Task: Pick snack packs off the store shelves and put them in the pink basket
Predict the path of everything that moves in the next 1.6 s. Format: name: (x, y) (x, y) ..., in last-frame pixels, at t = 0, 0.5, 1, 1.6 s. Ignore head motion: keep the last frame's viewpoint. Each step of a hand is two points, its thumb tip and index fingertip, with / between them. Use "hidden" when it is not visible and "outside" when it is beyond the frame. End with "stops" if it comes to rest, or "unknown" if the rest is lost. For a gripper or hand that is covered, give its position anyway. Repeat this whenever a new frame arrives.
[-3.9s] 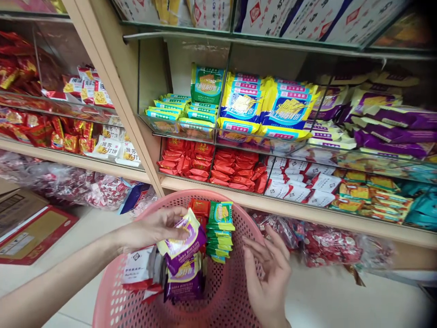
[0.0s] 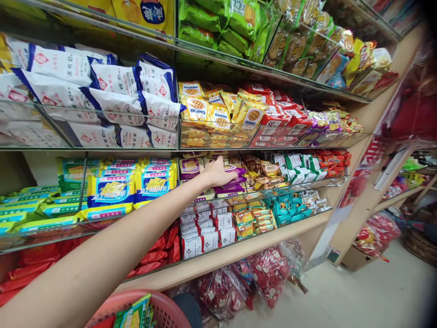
purple and cream soda biscuit pack: (232, 171) (231, 168) (228, 175) outside
left hand: (239, 175)/(223, 161) (240, 177)/(224, 158) (232, 191)/(221, 161) outside

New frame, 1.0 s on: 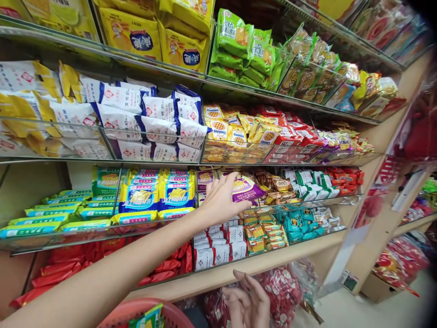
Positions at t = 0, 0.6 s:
purple and cream soda biscuit pack: (245, 189) outside
left hand: (250, 204)/(238, 175) outside

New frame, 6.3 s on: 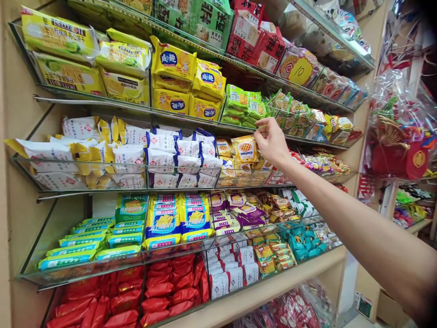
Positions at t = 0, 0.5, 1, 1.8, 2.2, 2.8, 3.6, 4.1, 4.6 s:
small yellow cookie pack: (246, 149) (211, 294) outside outside outside hidden outside outside outside
right hand: (258, 134)/(255, 126) (225, 258)/(219, 246) outside outside outside unknown

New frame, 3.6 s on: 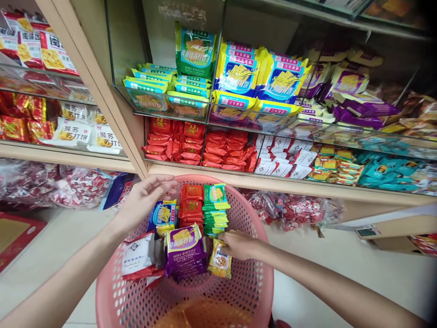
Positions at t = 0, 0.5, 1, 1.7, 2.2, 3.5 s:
right hand: (224, 250)/(222, 248) (219, 283)/(212, 245) (222, 257)/(208, 245) (225, 249)/(222, 243) (227, 247)/(225, 248) (227, 253)/(223, 249)

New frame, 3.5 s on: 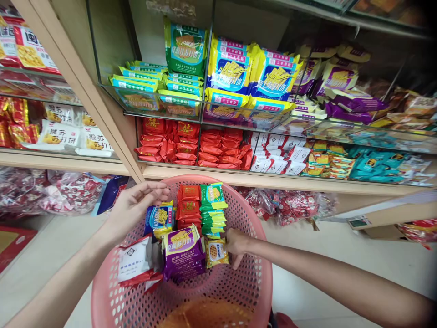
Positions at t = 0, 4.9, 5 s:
small yellow cookie pack: hidden (427, 53) (357, 105)
left hand: (165, 190)/(167, 186) (163, 189)/(171, 179) (161, 189)/(171, 179)
right hand: (227, 252)/(222, 248) outside (435, 62)/(405, 86)

